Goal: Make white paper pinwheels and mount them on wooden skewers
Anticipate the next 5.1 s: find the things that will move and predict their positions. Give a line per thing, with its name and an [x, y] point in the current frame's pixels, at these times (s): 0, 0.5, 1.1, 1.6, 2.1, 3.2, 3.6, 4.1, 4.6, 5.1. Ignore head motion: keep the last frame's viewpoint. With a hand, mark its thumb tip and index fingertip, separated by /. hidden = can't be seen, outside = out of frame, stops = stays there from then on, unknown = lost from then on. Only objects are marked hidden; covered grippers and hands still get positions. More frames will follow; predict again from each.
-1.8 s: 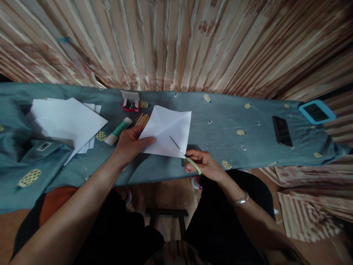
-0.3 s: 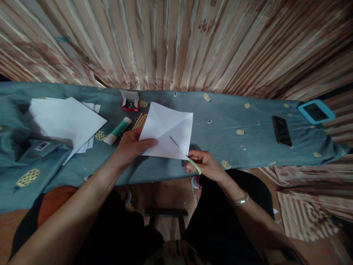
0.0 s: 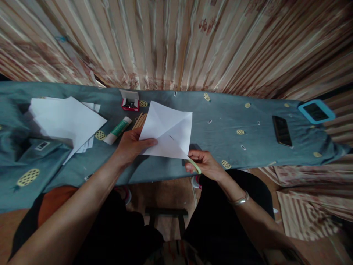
creased white paper square: [168, 131] [157, 123] [180, 159] [177, 131] [169, 128] [153, 117] [154, 118] [154, 119] [153, 119] [156, 120]
scissors with light green handles: [188, 157] [204, 153] [197, 138] [206, 127] [195, 130] [181, 156] stops
left hand: [160, 141]/[156, 133] [152, 134]/[148, 126] [169, 156]/[171, 148] [166, 143]/[152, 116] [168, 142]/[164, 134] [152, 128]/[148, 120] [153, 130]/[152, 125] [152, 130]/[149, 121] [152, 129]/[149, 121] [155, 132]/[151, 123]
right hand: [183, 169]/[184, 163] [207, 163]/[198, 156] [196, 146]/[193, 129] [196, 134]/[200, 124] [182, 138]/[187, 132] [176, 166]/[176, 165] [176, 167]/[177, 166] stops

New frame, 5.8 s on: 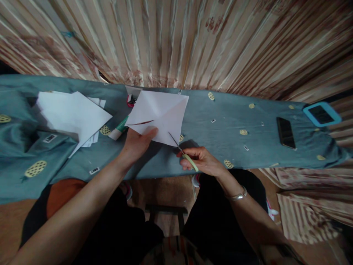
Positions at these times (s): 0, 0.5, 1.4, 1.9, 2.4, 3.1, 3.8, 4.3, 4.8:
creased white paper square: [160, 117] [161, 118] [164, 121] [164, 121] [167, 125] [167, 125] [167, 125] [159, 118] [182, 142]
scissors with light green handles: [183, 153] [183, 153] [183, 152] [183, 153] [184, 153] [183, 152] [183, 152] [198, 149] [215, 124]
right hand: [179, 165]/[178, 163] [178, 164]/[178, 161] [178, 163]/[179, 163] [177, 165]/[179, 162] [178, 165]/[178, 162] [177, 164]/[177, 162] [176, 162]/[176, 162] [199, 160]/[192, 157] [212, 128]/[203, 127]

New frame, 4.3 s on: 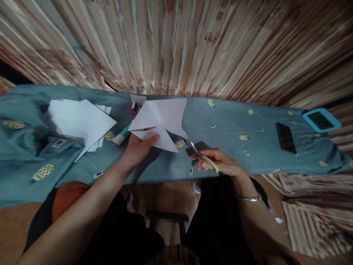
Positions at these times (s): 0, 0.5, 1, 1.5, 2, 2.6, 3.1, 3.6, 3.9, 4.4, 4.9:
creased white paper square: [162, 124] [183, 147] [188, 141] [185, 132] [183, 132] [184, 126] [166, 125] [157, 116] stops
scissors with light green handles: [199, 154] [215, 130] [213, 131] [213, 129] [209, 132] [211, 131] [198, 138] [188, 161] [186, 161] stops
left hand: [160, 135]/[156, 124] [174, 156]/[173, 150] [178, 147]/[175, 138] [178, 144]/[173, 144] [170, 138]/[166, 135] [172, 136]/[172, 135] [156, 125]/[157, 124] [150, 116]/[150, 116] [152, 118]/[153, 117] [152, 119]/[153, 117] [147, 120]/[151, 116]
right hand: [200, 164]/[193, 161] [212, 134]/[203, 132] [200, 137]/[203, 132] [200, 132]/[202, 131] [197, 137]/[199, 135] [198, 132]/[199, 132] [195, 138]/[188, 144] [190, 166]/[179, 169] [186, 165]/[177, 168] [185, 164]/[177, 167] [183, 165]/[177, 166]

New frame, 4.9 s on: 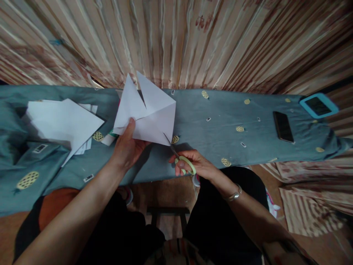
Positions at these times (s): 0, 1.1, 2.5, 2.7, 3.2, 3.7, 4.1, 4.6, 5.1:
scissors with light green handles: [178, 157] [175, 159] [179, 161] [177, 162] [172, 164] [169, 162] stops
left hand: [135, 117]/[139, 113] [155, 134]/[145, 119] [155, 138]/[143, 117] [153, 138]/[142, 118] [139, 125]/[136, 122] [135, 125]/[135, 119] [133, 125]/[135, 118] [132, 123]/[132, 117] [136, 126]/[137, 121]
right hand: [176, 164]/[171, 164] [171, 170]/[168, 169] [172, 174]/[170, 169] [171, 176]/[169, 170] [164, 177]/[164, 169] [160, 174]/[160, 167] [160, 175]/[160, 167] [160, 174]/[160, 166] [161, 172]/[160, 164]

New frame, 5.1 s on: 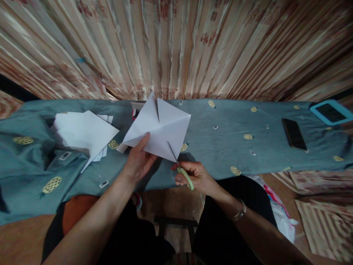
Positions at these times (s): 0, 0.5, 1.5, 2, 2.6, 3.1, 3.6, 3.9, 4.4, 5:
creased white paper square: [160, 129] [159, 128] [164, 132] [166, 132] [167, 133] [167, 133] [167, 134] [167, 134] [167, 133] [160, 133]
left hand: [149, 135]/[150, 130] [150, 135]/[149, 129] [154, 137]/[154, 129] [156, 138]/[156, 132] [158, 138]/[157, 133] [159, 138]/[157, 134] [159, 138]/[157, 135] [159, 139]/[156, 132] [159, 139]/[156, 132] [153, 135]/[152, 130]

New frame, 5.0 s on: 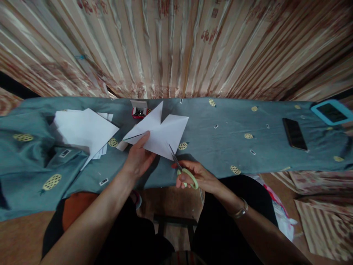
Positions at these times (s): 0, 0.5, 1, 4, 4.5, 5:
creased white paper square: [160, 131] [167, 135] [179, 149] hidden [161, 128] [163, 130]
scissors with light green handles: [181, 169] [226, 136] [208, 144] [187, 166] stops
left hand: [153, 133]/[152, 128] [157, 137]/[158, 132] [166, 137]/[171, 140] unknown
right hand: [174, 178]/[172, 172] [211, 146]/[215, 137] [198, 153]/[200, 144] [181, 178]/[183, 177] stops

